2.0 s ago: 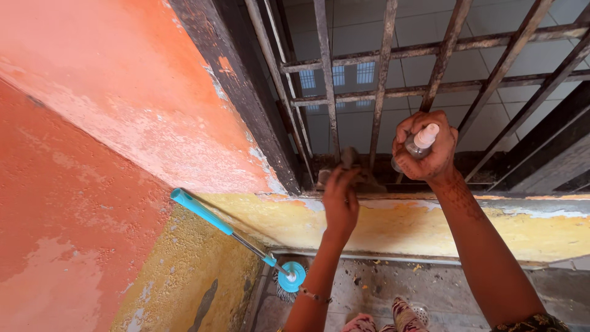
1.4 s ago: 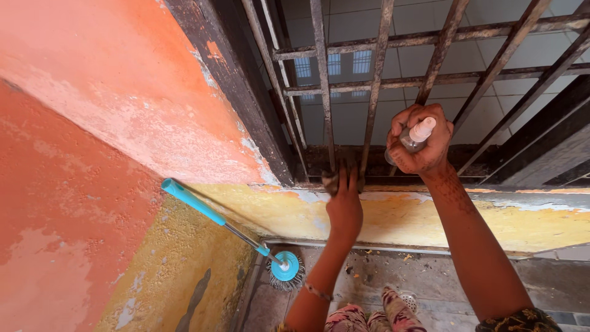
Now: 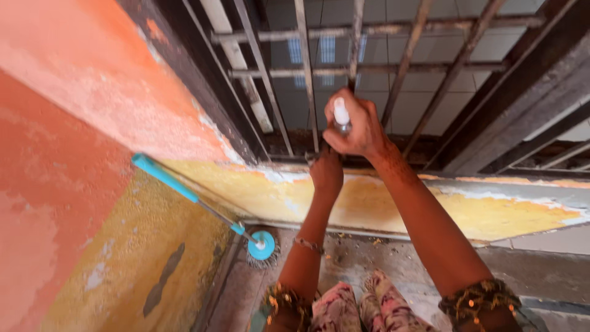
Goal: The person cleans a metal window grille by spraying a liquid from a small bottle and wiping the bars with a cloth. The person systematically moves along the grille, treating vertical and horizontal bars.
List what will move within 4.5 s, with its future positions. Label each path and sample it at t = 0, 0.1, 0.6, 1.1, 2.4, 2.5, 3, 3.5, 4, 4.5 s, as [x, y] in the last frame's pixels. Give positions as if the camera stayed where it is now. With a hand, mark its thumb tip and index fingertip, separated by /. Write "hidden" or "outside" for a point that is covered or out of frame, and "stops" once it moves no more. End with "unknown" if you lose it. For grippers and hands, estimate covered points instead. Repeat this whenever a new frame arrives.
small clear spray bottle: [342, 120] [358, 122] [473, 80] [464, 96] [458, 90] [457, 92] [454, 97] [458, 88] stops
brown wiping cloth: [318, 157] [319, 152] [342, 145] [350, 152] [378, 158] [381, 161] [400, 152] [375, 171] [362, 186] [295, 162]
left hand: [337, 154]/[334, 150] [332, 159]/[335, 138] [359, 158]/[366, 133] [358, 159]/[362, 138] [391, 167]/[394, 153] [398, 171]/[403, 152] [416, 159]/[415, 148] [372, 178]/[388, 163] [361, 187]/[362, 174] [308, 161]/[305, 153]
right hand: [334, 128]/[337, 115] [343, 123]/[348, 110] [455, 74]/[474, 63] [447, 79]/[466, 77] [443, 80]/[461, 73] [442, 81]/[460, 72] [441, 79]/[457, 80] [443, 76]/[460, 70] [442, 75]/[458, 76] [443, 78]/[459, 78]

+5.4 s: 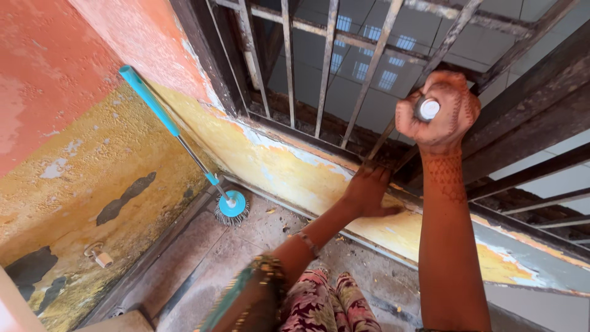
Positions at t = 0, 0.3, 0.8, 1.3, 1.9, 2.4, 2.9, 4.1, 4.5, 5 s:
small clear spray bottle: [427, 110] [428, 106] [440, 110] [448, 105] [357, 227] [348, 244] [332, 243] [333, 247] [353, 257] [354, 258]
brown wiping cloth: [376, 169] [380, 167] [295, 142] [271, 126] [341, 184] [354, 199] [345, 202] [346, 211] [326, 164] [353, 165]
left hand: [400, 212]/[386, 168] [400, 198]/[389, 165] [310, 136]/[288, 135] [298, 126]/[275, 121] [295, 151]/[337, 151] [336, 199]/[369, 187] [292, 174]/[348, 185] [332, 220]/[355, 194] [323, 171]/[312, 147] [392, 183]/[366, 145]
right hand: [420, 93]/[433, 93] [422, 87]/[434, 90] [432, 92]/[445, 97] [437, 87]/[453, 87] [344, 198]/[348, 193] [355, 213]/[358, 201] [334, 216]/[343, 205] [344, 222]/[349, 208] [356, 230]/[364, 217] [358, 235]/[361, 224]

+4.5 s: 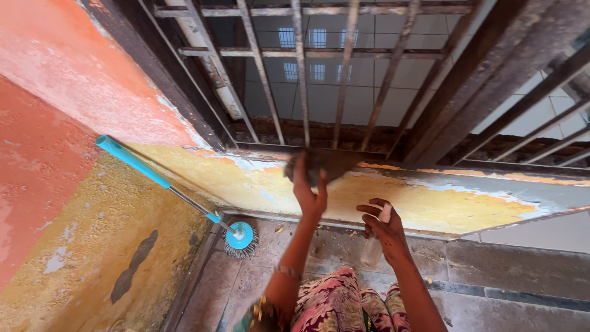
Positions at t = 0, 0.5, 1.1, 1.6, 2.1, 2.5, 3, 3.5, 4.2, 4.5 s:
small clear spray bottle: [374, 243] [375, 245] [354, 228] [377, 189] [376, 217] [374, 212] [360, 214] [372, 196] [373, 177] [365, 164]
brown wiping cloth: [321, 165] [345, 159] [273, 153] [263, 151] [347, 157] [336, 162] [259, 160] [392, 205] [396, 206] [530, 14]
left hand: [320, 173]/[302, 154] [386, 163]/[350, 136] [274, 151]/[261, 144] [291, 148]/[267, 138] [381, 174]/[369, 161] [354, 176]/[337, 160] [285, 146]/[270, 145] [376, 219]/[374, 192] [384, 200]/[382, 176] [386, 176]/[372, 155]
right hand: [368, 217]/[371, 202] [372, 221]/[371, 210] [353, 203]/[351, 195] [377, 167]/[382, 154] [372, 192]/[373, 183] [367, 185]/[369, 177] [352, 189]/[352, 182] [372, 172]/[372, 173] [415, 208]/[400, 178] [545, 32]/outside

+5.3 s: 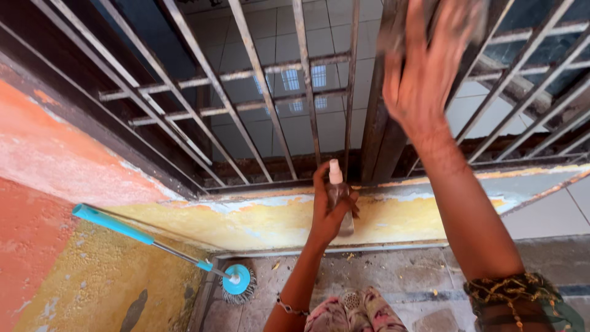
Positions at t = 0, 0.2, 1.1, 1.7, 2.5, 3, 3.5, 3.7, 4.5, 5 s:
small clear spray bottle: [340, 201] [343, 208] [390, 199] [340, 205] [350, 147] [349, 140] [348, 141] [349, 141] [349, 143] [343, 141]
brown wiping cloth: [424, 23] [410, 93] [509, 71] [388, 134] [401, 98] [399, 134] [390, 154] [373, 192] [411, 157] [429, 157]
left hand: [353, 197]/[336, 167] [357, 204]/[337, 166] [410, 182]/[400, 176] [354, 195]/[346, 182] [363, 139]/[353, 120] [352, 139]/[349, 123] [353, 142]/[351, 123] [354, 138]/[351, 121] [354, 142]/[351, 126] [352, 137]/[346, 123]
right hand: [394, 60]/[415, 13] [372, 102]/[402, 70] [516, 67]/[526, 37] [384, 152]/[370, 130] [425, 98]/[422, 86] [416, 129]/[407, 128] [381, 163]/[378, 159] [383, 200]/[377, 195] [396, 176]/[387, 166] [437, 172]/[440, 163]

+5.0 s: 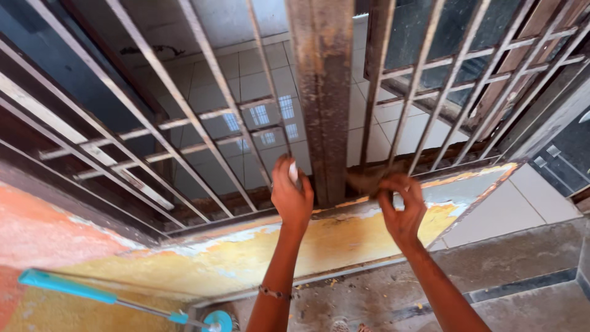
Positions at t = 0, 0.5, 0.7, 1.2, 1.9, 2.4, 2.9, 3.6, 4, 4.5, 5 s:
small clear spray bottle: [294, 175] [354, 122] [347, 134] [346, 139] [349, 133] [368, 121] [401, 123] [405, 120] [408, 115] [402, 113] [426, 117]
brown wiping cloth: [373, 179] [364, 137] [356, 164] [360, 135] [361, 135] [419, 139] [401, 129] [403, 120] [398, 140] [397, 162] [440, 85]
left hand: [302, 170]/[293, 159] [366, 127]/[366, 97] [361, 130]/[364, 106] [360, 130]/[358, 113] [364, 123]/[356, 109] [376, 118]/[380, 93] [411, 109]/[415, 104] [414, 105]/[415, 98] [419, 102]/[420, 96] [411, 102]/[414, 93] [428, 114]/[441, 92]
right hand: [383, 192]/[383, 184] [354, 144]/[368, 132] [354, 174]/[361, 157] [354, 144]/[368, 128] [365, 145]/[362, 133] [431, 144]/[437, 128] [401, 133]/[409, 114] [409, 120]/[401, 112] [409, 139]/[408, 128] [402, 163]/[398, 151] [452, 91]/[459, 68]

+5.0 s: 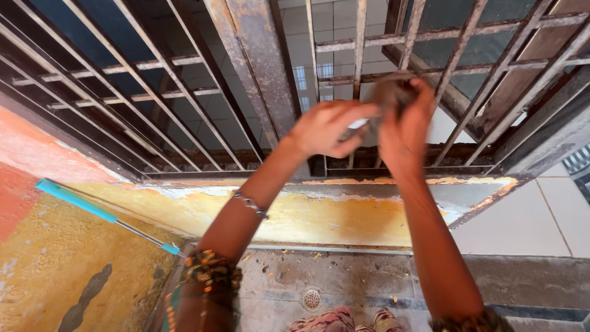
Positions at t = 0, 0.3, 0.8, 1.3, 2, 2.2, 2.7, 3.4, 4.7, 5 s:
small clear spray bottle: [355, 127] [352, 140] [355, 140] [359, 142] [357, 141] [357, 140] [354, 145] stops
brown wiping cloth: [392, 97] [389, 130] [398, 114] [381, 161] [390, 175] [450, 178] [417, 149] [444, 109] [434, 184] [490, 113]
left hand: [360, 124]/[374, 105] [364, 132]/[371, 123] [364, 140]/[374, 132] [367, 138]/[374, 131] [368, 133]/[369, 130] [369, 133]/[371, 129] [365, 138]/[363, 137] stops
right hand: [402, 106]/[415, 83] [389, 138]/[402, 117] [406, 130]/[404, 129] [380, 159]/[383, 155] [399, 175]/[399, 167] [454, 180]/[461, 167] [419, 150]/[413, 149] [451, 106]/[433, 108] [443, 186]/[443, 171] [503, 126]/[521, 104]

